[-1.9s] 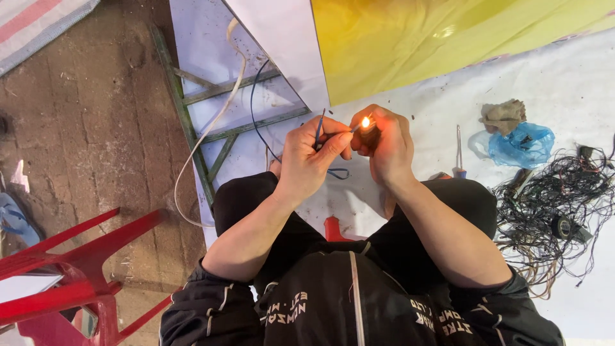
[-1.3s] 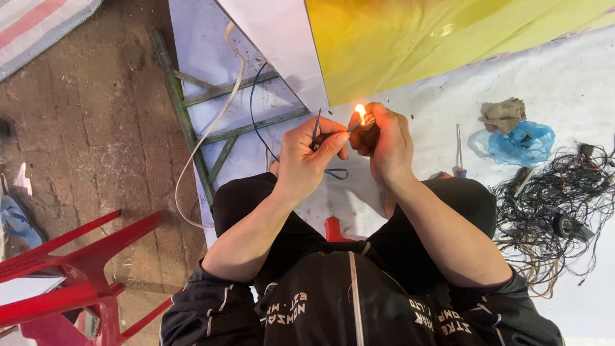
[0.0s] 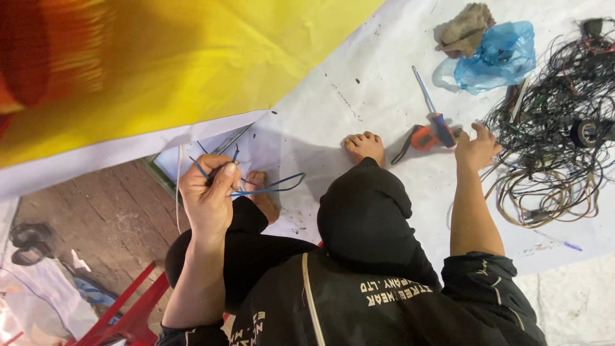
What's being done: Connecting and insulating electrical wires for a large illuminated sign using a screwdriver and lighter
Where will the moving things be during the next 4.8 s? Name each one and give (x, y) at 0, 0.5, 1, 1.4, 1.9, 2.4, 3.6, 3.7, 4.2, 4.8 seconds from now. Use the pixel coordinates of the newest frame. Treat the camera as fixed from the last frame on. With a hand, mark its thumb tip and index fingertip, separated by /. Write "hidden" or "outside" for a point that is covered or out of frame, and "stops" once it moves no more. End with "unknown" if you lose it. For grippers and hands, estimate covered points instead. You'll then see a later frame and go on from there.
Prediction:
blue electrical wire: (237, 193) (245, 185) (243, 184) (239, 196) (179, 227) (177, 245) (188, 234) (183, 235) (181, 226) (182, 236)
yellow lighter: hidden (461, 145) (455, 149) (445, 154) hidden hidden hidden hidden hidden hidden
brown cloth rag: (464, 31) (464, 31) (457, 39) (388, 72) (96, 324) (149, 292) (179, 219) (177, 191) (120, 278) (99, 293)
left hand: (234, 163)/(236, 163) (244, 157)/(245, 156) (245, 157)/(248, 164) (244, 168)/(249, 168) (198, 218)/(201, 215) (195, 246)/(201, 248) (203, 230)/(211, 231) (201, 230)/(206, 232) (196, 215)/(204, 221) (191, 233)/(196, 241)
right hand: (464, 134)/(474, 128) (435, 117)/(435, 110) (466, 62)/(460, 65) (395, 81)/(415, 78) (194, 227)/(192, 225) (231, 225)/(228, 212) (239, 145)/(247, 166) (238, 120)/(249, 142) (210, 202)/(209, 201) (207, 223)/(212, 214)

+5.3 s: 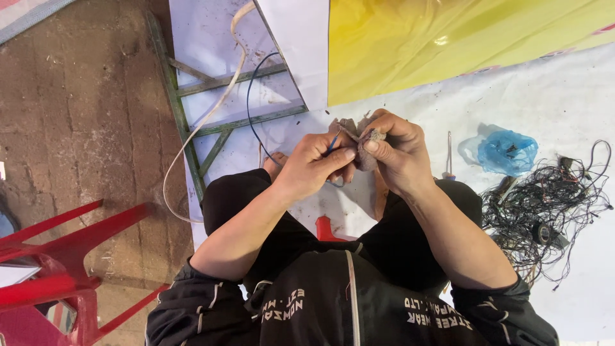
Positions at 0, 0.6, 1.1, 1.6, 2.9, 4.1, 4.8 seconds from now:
blue electrical wire: (330, 149) (338, 157) (339, 155) (343, 154) (325, 137) (328, 139) (329, 149)
brown cloth rag: (357, 141) (357, 133) (363, 135) (367, 135) (361, 160) (357, 166) (356, 168)
left hand: (355, 151)/(354, 166) (359, 153)/(351, 161) (355, 151)/(354, 159) (358, 149)/(359, 155) (346, 134)/(355, 143) (348, 135)/(350, 148) (353, 143)/(351, 147)
right hand: (364, 141)/(366, 141) (363, 139)/(367, 143) (377, 129)/(378, 137) (374, 125)/(373, 139) (363, 127)/(356, 122) (358, 133)/(349, 132) (356, 136)/(353, 133)

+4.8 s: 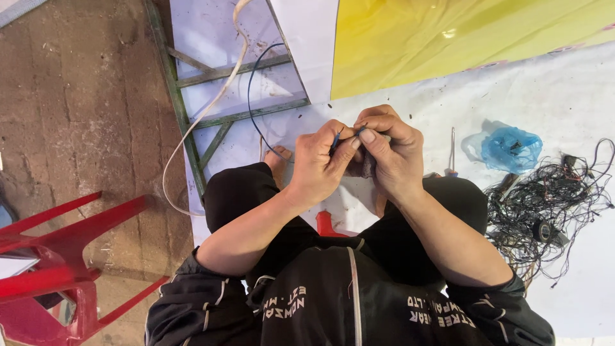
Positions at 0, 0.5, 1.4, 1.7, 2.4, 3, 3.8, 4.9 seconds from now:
blue electrical wire: (334, 144) (341, 145) (339, 134) (341, 138) (336, 143) (338, 144) (336, 139) (351, 137)
brown cloth rag: (361, 164) (365, 165) (364, 171) (366, 170) (363, 166) (364, 166) (364, 165) (376, 155)
left hand: (359, 138)/(357, 143) (362, 141)/(359, 146) (359, 135)/(362, 149) (364, 140)/(367, 154) (360, 138)/(357, 142) (361, 138)/(358, 146) (361, 133)/(361, 145) (365, 136)/(369, 142)
right hand: (362, 131)/(359, 129) (368, 131)/(365, 131) (372, 127)/(362, 131) (373, 134)/(364, 135) (367, 130)/(355, 127) (368, 131)/(356, 128) (365, 130)/(352, 122) (377, 123)/(386, 131)

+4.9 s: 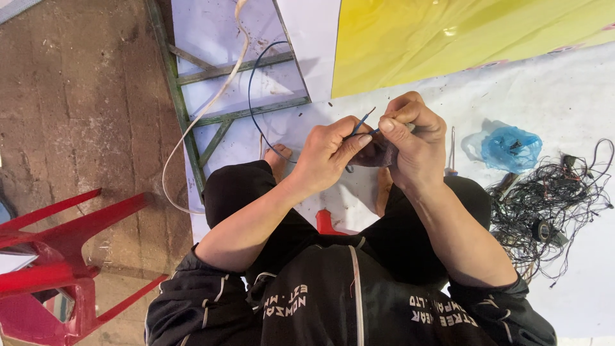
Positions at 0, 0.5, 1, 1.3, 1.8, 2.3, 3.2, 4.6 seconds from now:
blue electrical wire: (353, 135) (355, 135) (352, 136) (354, 137) (354, 136) (348, 136) (369, 146) (363, 135)
brown cloth rag: (377, 153) (380, 154) (378, 158) (381, 156) (392, 138) (387, 140) (395, 137) (399, 129)
left hand: (366, 134)/(371, 140) (369, 139)/(372, 147) (370, 140)/(373, 148) (370, 141)/(375, 148) (366, 141)/(374, 143) (363, 139)/(370, 144) (360, 152)/(367, 159) (363, 143)/(367, 152)
right hand: (379, 121)/(387, 129) (382, 121)/(381, 125) (375, 126)/(371, 119) (373, 129)/(373, 124) (402, 104)/(404, 102) (401, 100)/(391, 93) (399, 104)/(392, 112) (384, 104)/(387, 102)

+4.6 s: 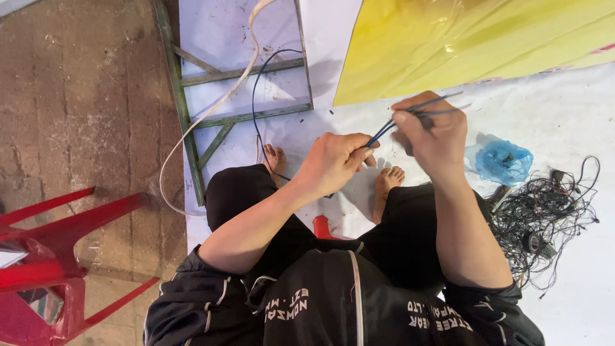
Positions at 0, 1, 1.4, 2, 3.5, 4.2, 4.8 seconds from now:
blue electrical wire: (371, 142) (370, 139) (368, 139) (361, 133) (369, 131) (333, 109) (353, 122)
brown cloth rag: (406, 137) (396, 141) (408, 143) (385, 152) (384, 132) stops
left hand: (370, 149)/(373, 159) (367, 148)/(373, 145) (374, 142)/(375, 151) (373, 136)/(369, 147) (366, 136)/(371, 135) (335, 112)/(338, 110) (352, 127)/(354, 123)
right hand: (393, 113)/(395, 111) (399, 117)/(392, 121) (383, 128)/(381, 129) (368, 122)/(367, 125) (386, 116)/(385, 118) (387, 112)/(377, 105) (358, 122)/(359, 115)

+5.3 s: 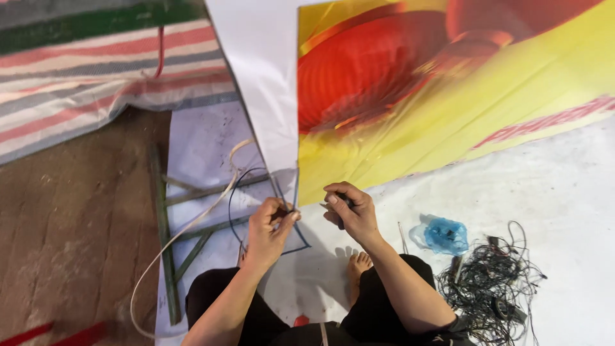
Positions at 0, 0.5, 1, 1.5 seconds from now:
blue electrical wire: (291, 215) (275, 205) (294, 213) (312, 212)
brown cloth rag: (337, 210) (440, 205) (409, 236) (409, 236)
left hand: (294, 213)/(288, 212) (276, 203)/(275, 201) (298, 207)/(294, 206) (315, 214)/(314, 216)
right hand: (330, 198)/(326, 190) (432, 199)/(430, 195) (357, 197)/(355, 189) (318, 213)/(315, 206)

